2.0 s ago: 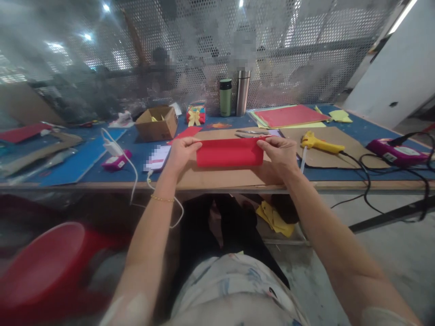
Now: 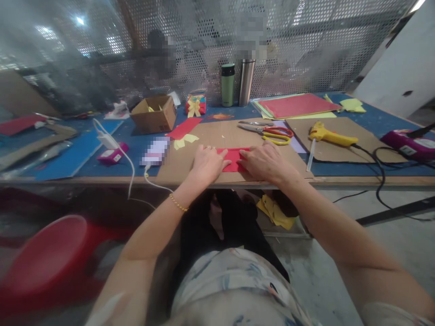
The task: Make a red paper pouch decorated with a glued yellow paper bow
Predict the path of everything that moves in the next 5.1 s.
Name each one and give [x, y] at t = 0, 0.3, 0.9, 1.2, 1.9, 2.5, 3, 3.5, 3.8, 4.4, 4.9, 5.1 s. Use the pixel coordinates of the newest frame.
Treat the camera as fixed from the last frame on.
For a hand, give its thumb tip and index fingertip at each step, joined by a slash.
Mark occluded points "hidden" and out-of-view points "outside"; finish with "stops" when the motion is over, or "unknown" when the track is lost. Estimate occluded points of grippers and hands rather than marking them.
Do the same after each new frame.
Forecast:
left hand: [229, 161]/[224, 155] [229, 161]/[222, 154] [230, 161]/[228, 151] [228, 162]/[220, 151] [211, 152]/[195, 147] [240, 169]/[230, 153] [236, 169]/[230, 154] [239, 173]/[228, 153] [238, 173]/[228, 153] [233, 157]/[218, 147] [249, 157]/[230, 145] [256, 166]/[243, 152]
right hand: [239, 161]/[245, 160] [238, 159]/[247, 155] [239, 161]/[235, 151] [239, 160]/[246, 154] [238, 160]/[255, 165] [238, 160]/[254, 165] [239, 153]/[245, 154] [234, 165]/[233, 154] [239, 169]/[242, 153] stops

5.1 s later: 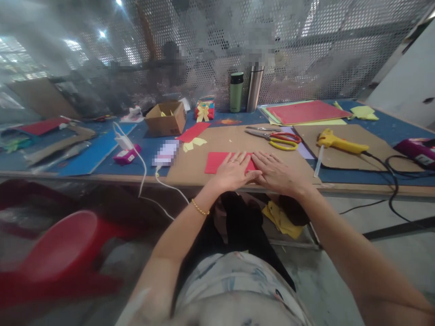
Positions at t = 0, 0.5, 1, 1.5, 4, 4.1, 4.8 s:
red paper sheet: [238, 163] [240, 162] [237, 162] [242, 164] [233, 150] [234, 150] [236, 147]
left hand: [263, 169]/[250, 155] [243, 174]/[230, 156] [241, 191]/[233, 156] [240, 193]/[234, 153] unknown
right hand: [249, 172]/[249, 157] [248, 172]/[251, 155] [231, 176]/[234, 158] [253, 183]/[256, 160] [257, 140]/[271, 148] [258, 140]/[270, 149] [262, 136]/[255, 132]

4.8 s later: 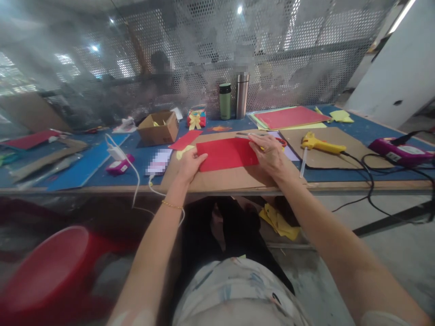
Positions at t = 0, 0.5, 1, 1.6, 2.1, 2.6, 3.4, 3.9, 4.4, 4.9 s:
red paper sheet: [227, 154] [228, 172] [233, 162] [231, 167] [228, 162] [229, 161] [229, 162] stops
right hand: [250, 143]/[244, 139] [254, 169]/[248, 169] [254, 166]/[246, 167] [260, 184]/[246, 180] [252, 174]/[249, 177] [254, 169]/[248, 163] [255, 171]/[250, 172] stops

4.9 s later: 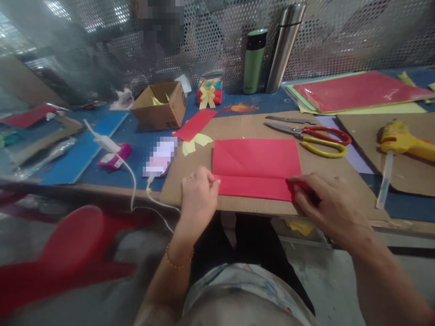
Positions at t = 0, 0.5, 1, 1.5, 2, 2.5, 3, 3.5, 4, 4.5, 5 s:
left hand: [212, 182]/[212, 183] [212, 180]/[215, 181] [214, 177]/[217, 179] [214, 176]/[216, 179] [214, 177]/[218, 179] [214, 182]/[221, 188] [261, 181]/[235, 179] [257, 181]/[229, 171] [256, 182]/[235, 155] [251, 181]/[232, 156] [228, 180]/[225, 159]
right hand: [294, 188]/[288, 185] [295, 188]/[287, 185] [299, 181]/[298, 171] [302, 180]/[297, 175] [301, 182]/[293, 185] [300, 184]/[293, 193] [265, 183]/[287, 181] [277, 187]/[290, 181] [313, 183]/[301, 173] [262, 210]/[254, 191] [261, 215]/[252, 188]

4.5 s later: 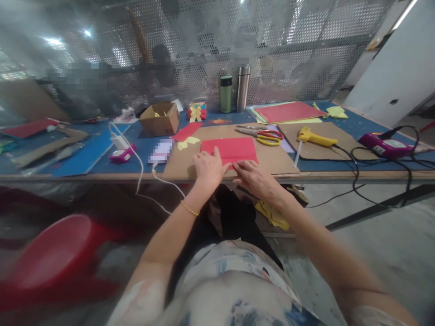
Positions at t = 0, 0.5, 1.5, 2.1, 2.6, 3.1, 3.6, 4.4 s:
left hand: [226, 162]/[213, 148] [211, 163]/[209, 150] [207, 180]/[211, 170] [216, 162]/[215, 167] [220, 172]/[213, 171] [203, 172]/[197, 171] [194, 172]/[196, 172] [227, 160]/[228, 161]
right hand: [234, 179]/[229, 169] [234, 184]/[226, 165] [237, 185]/[228, 171] [236, 186]/[228, 171] [236, 186]/[229, 171] [237, 186]/[229, 171] [237, 186]/[229, 171] [239, 161]/[243, 166]

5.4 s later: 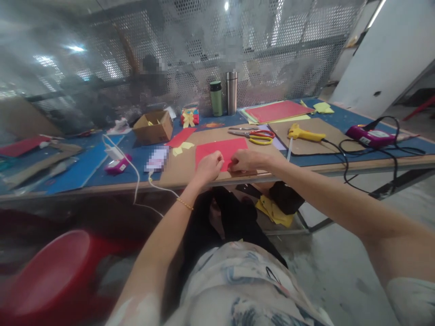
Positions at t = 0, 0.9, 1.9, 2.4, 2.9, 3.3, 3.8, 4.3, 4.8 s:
red paper sheet: [222, 153] [223, 153] [225, 154] [223, 154] [223, 156] [226, 162] [244, 169] [246, 148] [229, 165]
left hand: [220, 161]/[222, 163] [222, 161]/[221, 163] [218, 164]/[223, 162] [219, 164]/[222, 161] [217, 181]/[207, 166] [232, 186]/[227, 168] [224, 175]/[231, 177] [215, 163]/[211, 142] [208, 177]/[217, 173]
right hand: [230, 168]/[237, 173] [251, 166]/[263, 168] [250, 177]/[249, 162] [234, 186]/[233, 167] [241, 184]/[239, 166] [245, 180]/[245, 182] [261, 174]/[255, 156] [276, 148]/[264, 145] [247, 175]/[242, 174]

